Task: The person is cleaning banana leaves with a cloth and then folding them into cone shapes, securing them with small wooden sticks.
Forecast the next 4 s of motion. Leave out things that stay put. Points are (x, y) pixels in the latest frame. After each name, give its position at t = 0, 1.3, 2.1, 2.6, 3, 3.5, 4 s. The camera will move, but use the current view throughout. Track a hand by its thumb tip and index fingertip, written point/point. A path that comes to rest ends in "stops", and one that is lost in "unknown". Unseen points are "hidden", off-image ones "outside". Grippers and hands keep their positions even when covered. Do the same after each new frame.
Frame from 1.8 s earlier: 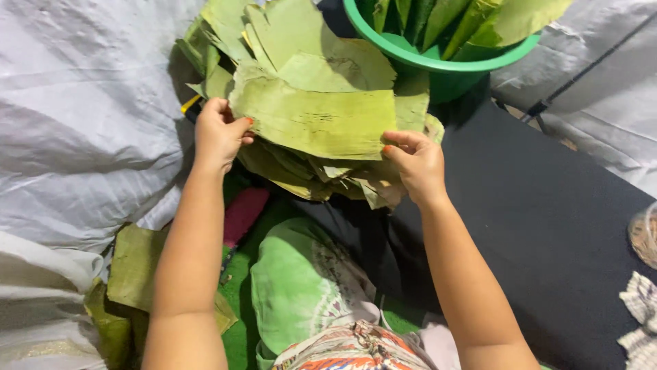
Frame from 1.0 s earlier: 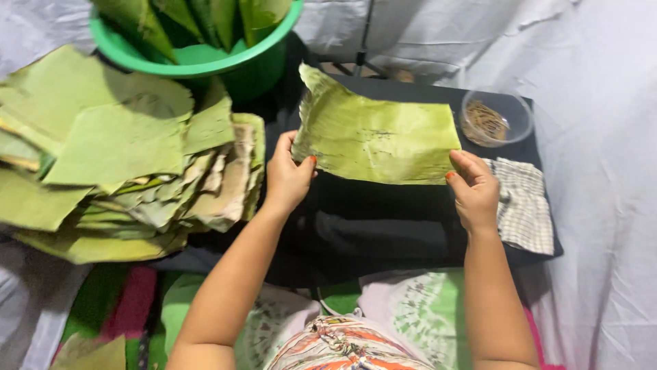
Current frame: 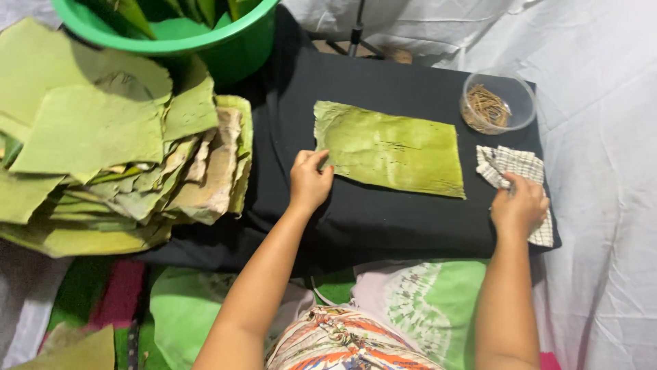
white checkered cloth: (515, 187) (399, 169) (421, 146) (413, 152) (412, 171) (461, 163) (409, 145)
left hand: (329, 165)/(326, 151) (341, 166)/(341, 145) (338, 166)/(338, 142) (339, 166)/(337, 142) (338, 167)/(334, 142) (338, 167)/(334, 142) (340, 172)/(338, 146)
right hand: (501, 190)/(506, 177) (374, 180)/(368, 159) (395, 146)/(396, 126) (393, 148)/(389, 134) (389, 173)/(391, 148) (451, 155)/(449, 142) (387, 149)/(393, 126)

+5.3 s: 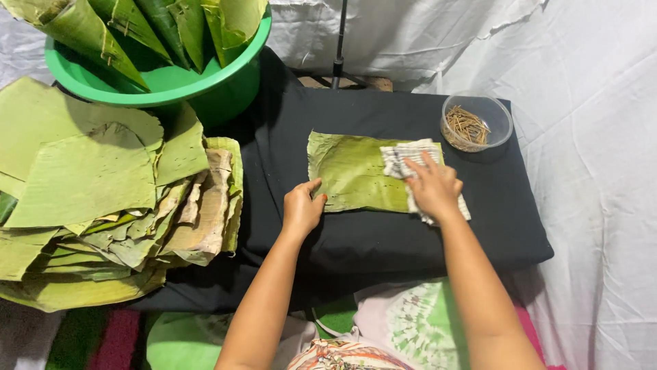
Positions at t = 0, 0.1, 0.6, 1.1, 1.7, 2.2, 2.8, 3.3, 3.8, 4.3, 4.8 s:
rectangular banana leaf piece: (376, 174) (375, 173) (362, 173) (362, 174) (366, 175) (373, 177) stops
white checkered cloth: (425, 175) (432, 176) (369, 181) (367, 176) (302, 168) (359, 167) (306, 148) (350, 161) (322, 177) (285, 153) (344, 170)
left hand: (324, 195)/(319, 179) (323, 194)/(317, 177) (307, 191)/(300, 174) (402, 198)/(388, 164) (343, 184)/(332, 161) (393, 188)/(390, 165) (340, 160)/(329, 139) (362, 181)/(368, 159) (350, 197)/(345, 174) (296, 172)/(295, 145) (371, 193)/(366, 169)
right hand: (405, 183)/(404, 163) (420, 178)/(416, 163) (411, 180)/(413, 169) (425, 181)/(425, 170) (428, 181)/(423, 172) stops

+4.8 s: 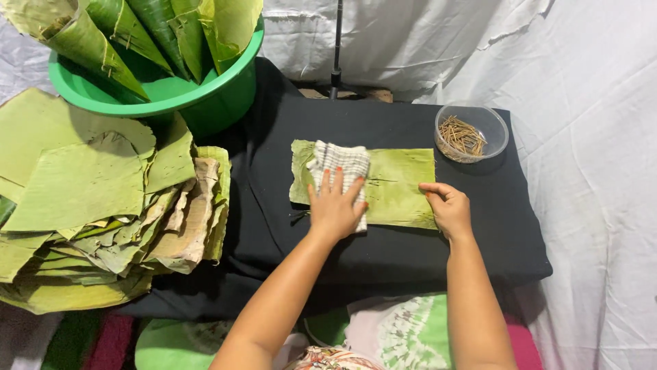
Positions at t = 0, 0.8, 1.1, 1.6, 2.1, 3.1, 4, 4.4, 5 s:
white checkered cloth: (339, 179) (350, 158) (346, 170) (289, 162) (251, 170) (248, 176) stops
left hand: (365, 202)/(361, 177) (349, 176)/(360, 158) (371, 191)/(365, 161) (289, 173)/(295, 154) (255, 191)/(259, 170) (297, 203)/(300, 197) (291, 169)/(294, 165) (304, 156)/(304, 155) (303, 155)/(302, 156)
right hand: (428, 193)/(422, 185) (426, 192)/(420, 185) (426, 193)/(419, 186) (427, 191)/(421, 184) (429, 190)/(423, 183) (436, 231)/(434, 212) (469, 169)/(466, 167) (449, 152)/(449, 151) (431, 177)/(437, 170)

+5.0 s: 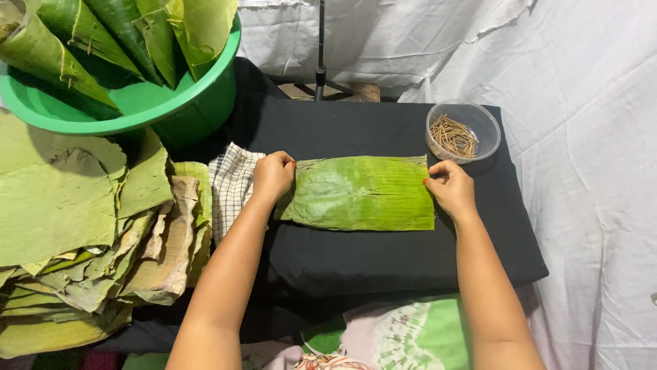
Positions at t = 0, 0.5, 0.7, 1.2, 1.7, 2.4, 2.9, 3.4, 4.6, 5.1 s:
white checkered cloth: (234, 187) (234, 187) (241, 181) (249, 175) (334, 201) (304, 195) (306, 177) (326, 174) (297, 193) (343, 180)
left hand: (292, 162)/(291, 162) (289, 168)/(283, 155) (263, 194)/(244, 173) (249, 182)/(250, 181) (330, 210)/(324, 196) (329, 202)/(323, 179) (320, 188)/(323, 165) (353, 186)/(348, 163) (314, 201)/(310, 181) (352, 183)/(350, 156)
right hand: (425, 179)/(431, 172) (423, 184)/(422, 179) stops

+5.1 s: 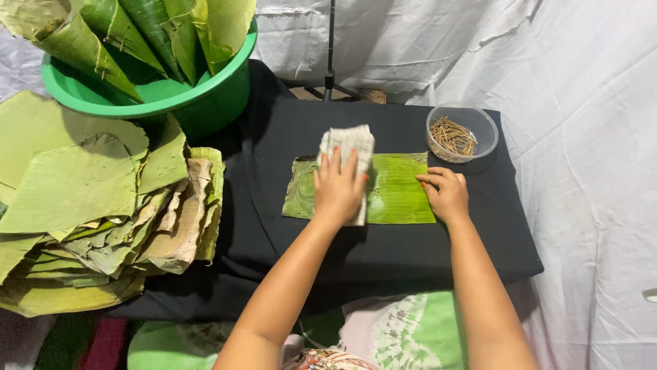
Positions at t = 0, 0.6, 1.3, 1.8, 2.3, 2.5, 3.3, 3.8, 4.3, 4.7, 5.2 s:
white checkered cloth: (345, 171) (350, 175) (400, 164) (381, 190) (416, 179) (359, 198) (366, 180) (404, 169) (395, 198) (466, 205) (489, 212)
left hand: (353, 172)/(352, 147) (312, 193)/(306, 171) (309, 191)/(302, 168) (308, 189)/(302, 168) (308, 189)/(301, 167) (308, 190)/(302, 168) (309, 191)/(303, 169) (308, 190)/(302, 169) (308, 190)/(301, 168) (314, 192)/(309, 171) (302, 221)/(307, 208)
right hand: (424, 184)/(419, 177) (325, 189)/(337, 164) (408, 168)/(398, 154) (375, 211)/(364, 190) (425, 191)/(411, 173) (358, 212)/(344, 194) (375, 186)/(359, 169) (410, 176)/(398, 160) (407, 213)/(385, 198) (485, 215)/(466, 195) (475, 218)/(481, 199)

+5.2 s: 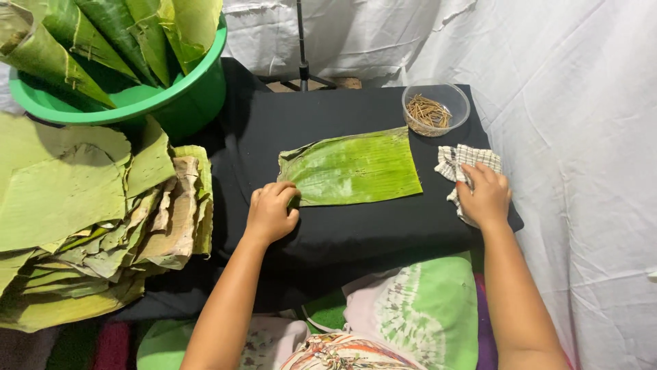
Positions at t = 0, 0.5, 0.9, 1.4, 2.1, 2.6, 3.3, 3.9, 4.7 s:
left hand: (293, 208)/(297, 194) (285, 195)/(286, 192) (288, 209)/(287, 191) (258, 176)/(257, 171) (270, 146)/(264, 146) (277, 160)/(269, 151) (269, 170)/(246, 153) (282, 196)/(264, 168) (280, 166)/(280, 150)
right hand: (458, 187)/(461, 169) (423, 197)/(419, 177) (420, 184)/(416, 178) (429, 161)/(428, 159) (405, 140)/(411, 144) (401, 144)/(408, 140) (398, 149)/(397, 148) stops

